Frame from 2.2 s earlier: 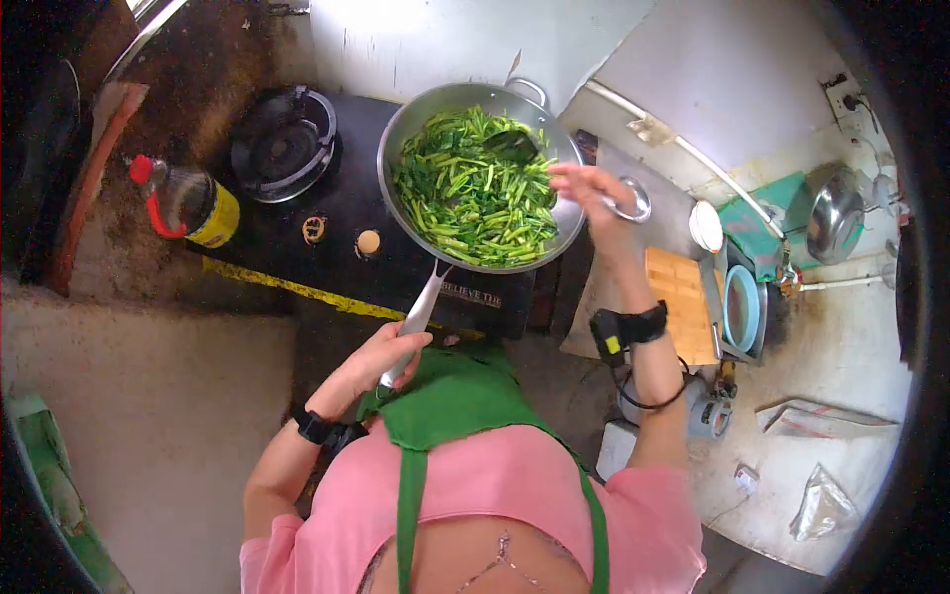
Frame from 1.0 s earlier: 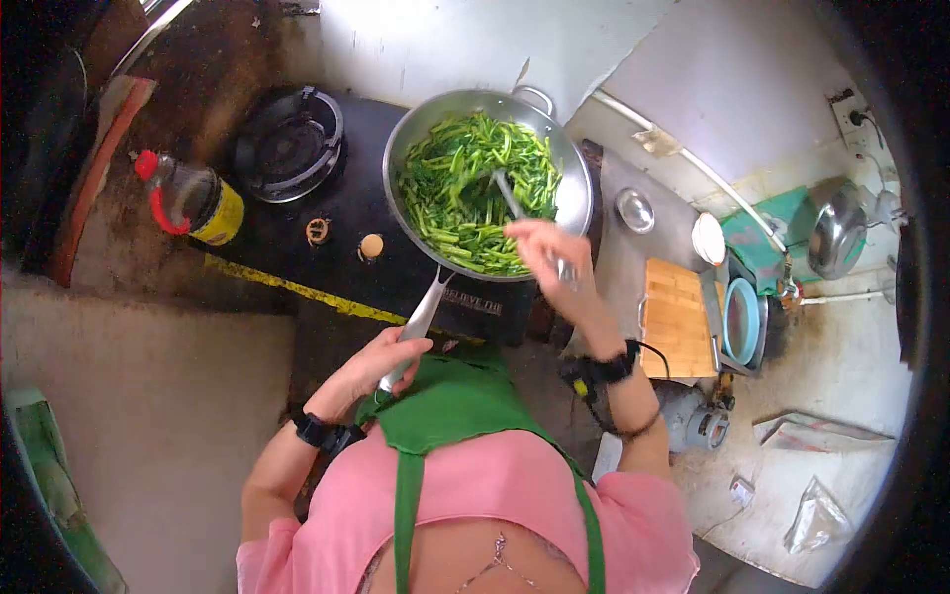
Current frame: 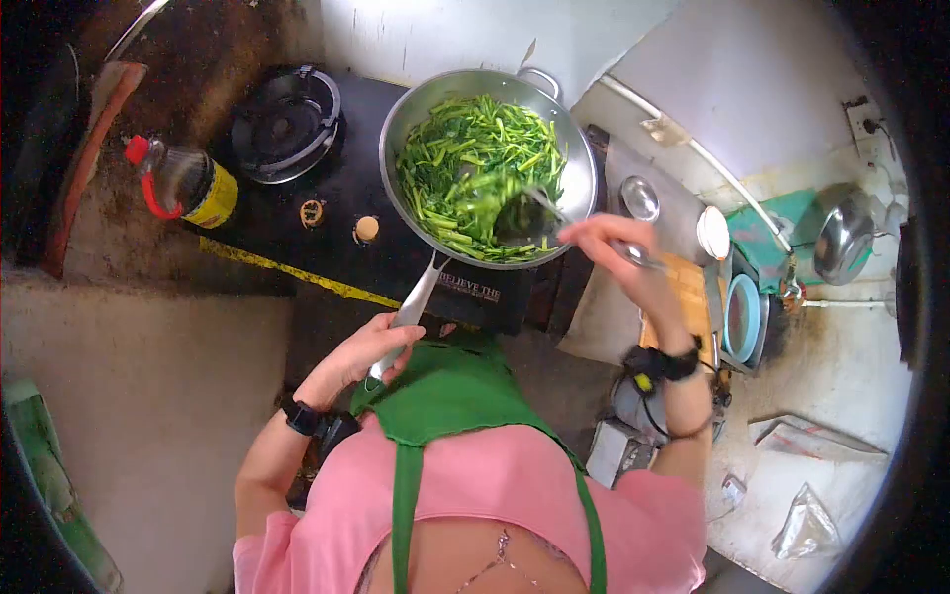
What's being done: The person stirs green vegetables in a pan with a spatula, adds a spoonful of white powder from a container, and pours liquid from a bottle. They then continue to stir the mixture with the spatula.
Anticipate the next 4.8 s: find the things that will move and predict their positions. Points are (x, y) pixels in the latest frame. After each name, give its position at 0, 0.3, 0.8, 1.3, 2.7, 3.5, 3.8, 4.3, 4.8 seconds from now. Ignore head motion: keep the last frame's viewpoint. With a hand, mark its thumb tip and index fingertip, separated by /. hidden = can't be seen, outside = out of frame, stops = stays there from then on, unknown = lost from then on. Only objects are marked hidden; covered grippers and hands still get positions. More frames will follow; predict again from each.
metal spatula: (558, 217) (530, 193) (592, 211) (538, 214) (563, 191) (539, 240) (531, 159) (538, 184) (527, 182)
left hand: (423, 332)/(411, 340) (422, 330)/(410, 338) (421, 331)/(408, 340) (420, 331)/(416, 330) (421, 329)/(408, 338) (423, 330)/(410, 339) (424, 329)/(411, 339) (409, 329)/(409, 345) (330, 374)/(342, 380)
right hand: (580, 244)/(583, 255) (559, 217)/(552, 230) (648, 206)/(629, 224) (605, 203)/(577, 214) (564, 222)/(563, 231) (550, 290)/(560, 296) (523, 201)/(524, 199) (541, 212)/(538, 219) (535, 212)/(537, 223)

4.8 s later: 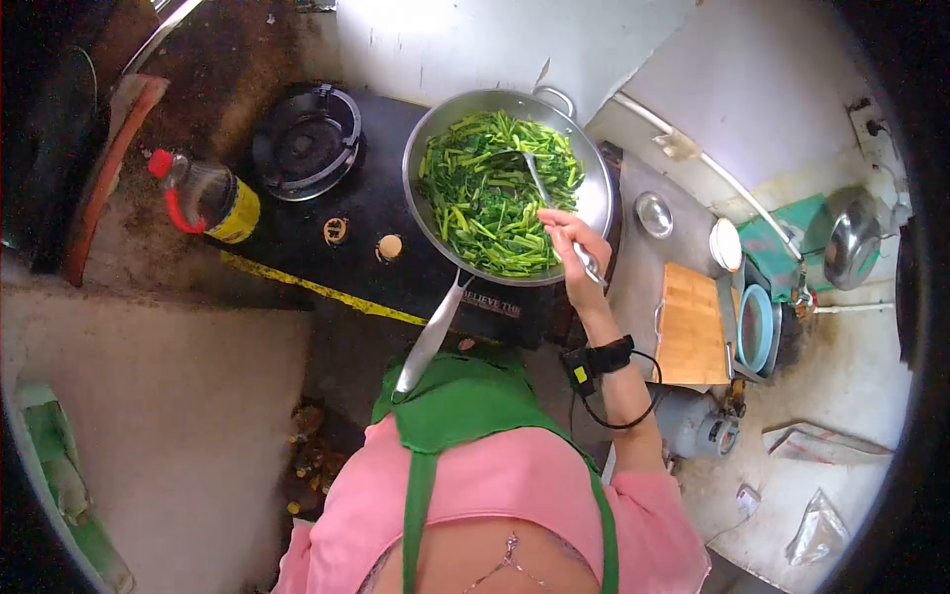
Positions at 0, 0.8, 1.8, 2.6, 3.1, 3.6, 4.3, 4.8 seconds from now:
metal spatula: (546, 202) (543, 228) (535, 260) (535, 260) (535, 260) (538, 265) (608, 235) (607, 237)
dark sauce bottle with yellow label: (209, 200) (209, 200) (213, 202) (361, 363) (389, 352) (397, 322) (396, 273) (392, 254)
red bottle cap: (160, 163) (160, 163) (163, 162) (243, 245) (560, 462) hidden hidden hidden
left hand: (351, 388)/(362, 395) (348, 395)/(357, 401) (182, 196)/(191, 201) (370, 364)/(345, 368) (394, 379)/(361, 370) (416, 305)/(385, 322) (451, 233)/(407, 240) (460, 216)/(416, 217)
right hand: (555, 231)/(557, 242) (549, 275)/(558, 279) (606, 322)/(603, 307) (377, 350)/(413, 331) (504, 426)/(497, 424) (563, 337)/(561, 330) (654, 256)/(655, 258) (642, 256)/(646, 256)

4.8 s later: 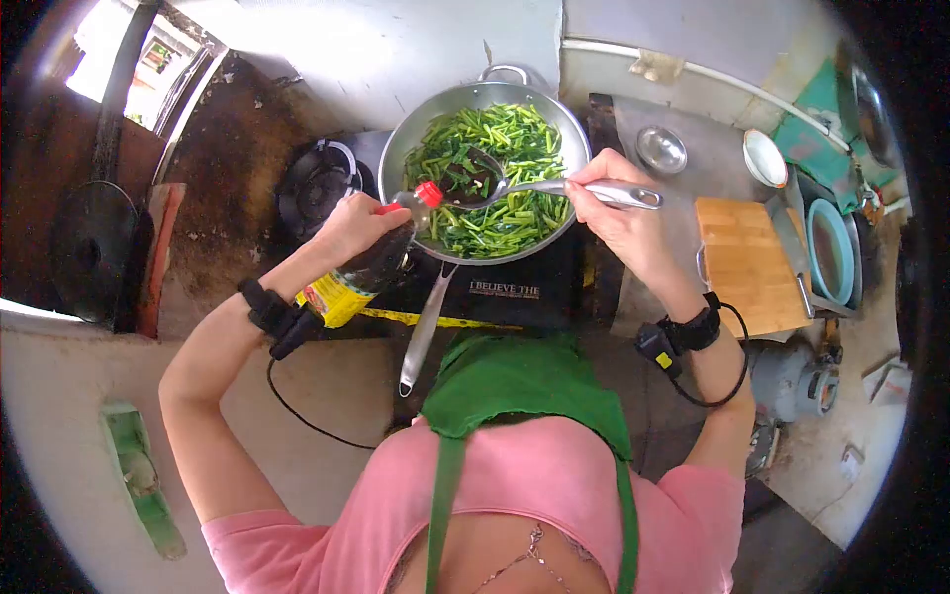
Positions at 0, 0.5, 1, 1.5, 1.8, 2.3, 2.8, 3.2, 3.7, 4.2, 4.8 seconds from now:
metal spatula: (537, 186) (536, 188) (539, 188) (538, 186) (540, 185) (559, 164) (529, 182) (496, 218) stops
dark sauce bottle with yellow label: (367, 264) (368, 258) (370, 257) (368, 249) (370, 247) (372, 249) (341, 312) (336, 337) (331, 373) (322, 415) (427, 496)
left hand: (407, 215)/(379, 228) (409, 215)/(378, 226) (414, 213)/(380, 223) (414, 211)/(380, 220) (416, 207)/(383, 217) (394, 204)/(370, 227) (338, 286)/(341, 309) (338, 325)/(345, 330) (355, 356)/(349, 370) (339, 429)/(328, 432) (432, 494)/(427, 502)
right hand: (569, 190)/(577, 189) (568, 188)/(575, 186) (568, 188)/(575, 188) (566, 183)/(575, 184) (566, 183)/(575, 183) (593, 152)/(596, 152) (532, 195)/(525, 183) (524, 258)/(507, 245) (335, 347)/(322, 332) (360, 439)/(319, 427) (429, 487)/(437, 480)

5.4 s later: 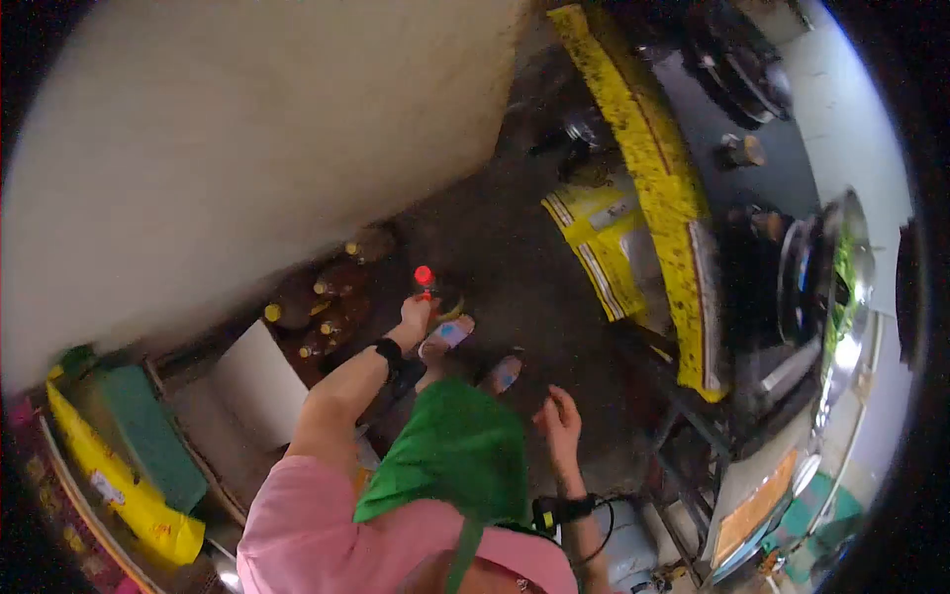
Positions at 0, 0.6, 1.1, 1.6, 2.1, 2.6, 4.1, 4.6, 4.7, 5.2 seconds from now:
metal spatula: (848, 370) (848, 370) (848, 370) (883, 363) hidden (884, 337) (872, 403) (885, 344) (878, 329) (872, 379)
dark sauce bottle with yellow label: (435, 300) (409, 240) (481, 305) hidden hidden hidden hidden hidden hidden hidden
red bottle cap: (425, 275) (394, 228) (465, 296) hidden hidden hidden hidden hidden hidden hidden
chopped green vegetables: (836, 296) (836, 296) (836, 296) (847, 322) (844, 306) (809, 276) (847, 307) (825, 269) (810, 262) (832, 288)
left hand: (437, 291)/(437, 298) (401, 248)/(407, 243) (610, 364)/(592, 385) (807, 355)/(782, 364) (796, 373)/(788, 365) (793, 372)/(779, 362) (805, 375)/(793, 366) (801, 370)/(788, 358) (798, 368)/(784, 356) (803, 372)/(791, 361)
right hand: (548, 403)/(550, 389) (556, 438)/(559, 432) (741, 464)/(758, 463) (880, 405)/(882, 409) unknown

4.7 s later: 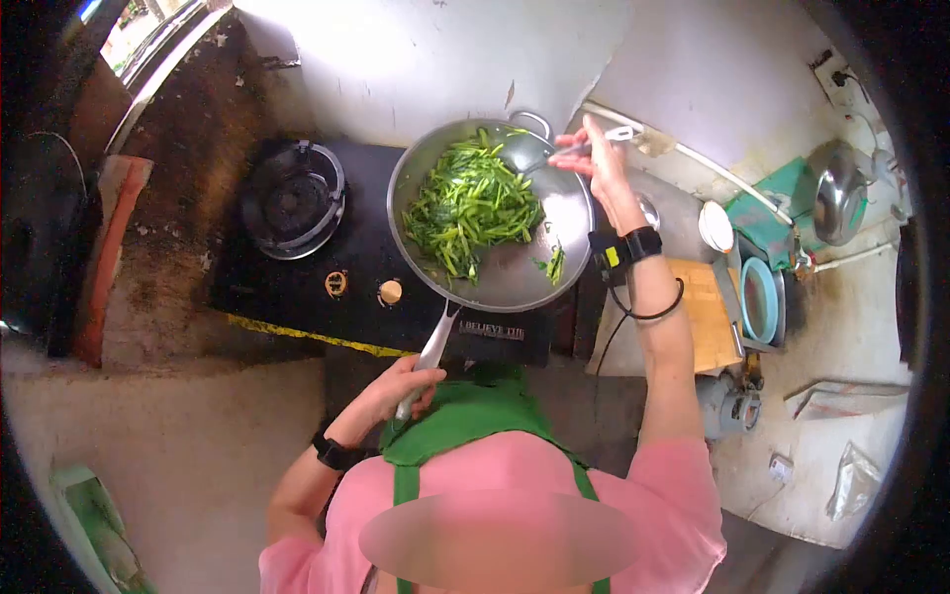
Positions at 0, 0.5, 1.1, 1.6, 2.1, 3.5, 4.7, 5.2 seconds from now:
metal spatula: (561, 151) (562, 231) (529, 185) (530, 275) (512, 189) (542, 259) (499, 239) (546, 264)
chopped green vegetables: (472, 205) (471, 233) (471, 226) (476, 229) (471, 225) (494, 234) (492, 211) (493, 225)
right hand: (588, 115)/(576, 138) (627, 232)/(623, 255) (546, 205)/(534, 207) (541, 331)/(547, 333) (516, 249)/(521, 245) (600, 287)/(595, 303) (555, 235)/(538, 242) (588, 296)/(579, 298)

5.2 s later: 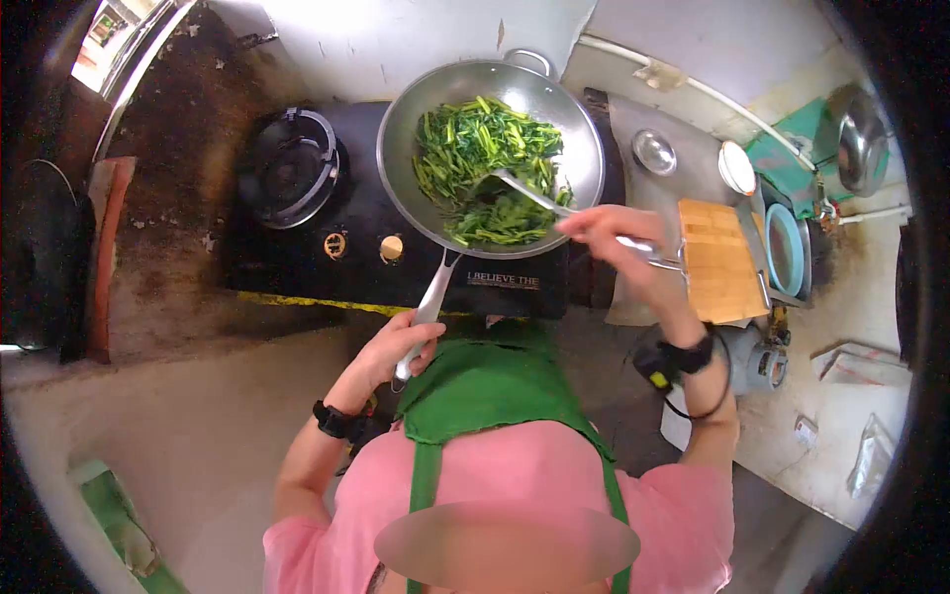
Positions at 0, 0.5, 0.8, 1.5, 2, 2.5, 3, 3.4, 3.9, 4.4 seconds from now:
metal spatula: (549, 203) (578, 178) (557, 170) (494, 240) (564, 129) (558, 128) (557, 186) (484, 160) (536, 187) (546, 227)
chopped green vegetables: (488, 166) (471, 162) (469, 160) (450, 151) (469, 148) (462, 149) (452, 167) (458, 162) (467, 160) (467, 163)
right hand: (594, 235)/(584, 238) (618, 196)/(607, 198) (581, 207)/(579, 209) (516, 285)/(513, 272) (542, 88)/(559, 103) (598, 97)/(588, 119) (583, 242)/(591, 244) (498, 204)/(501, 203) (539, 238)/(542, 237) (560, 289)/(560, 286)

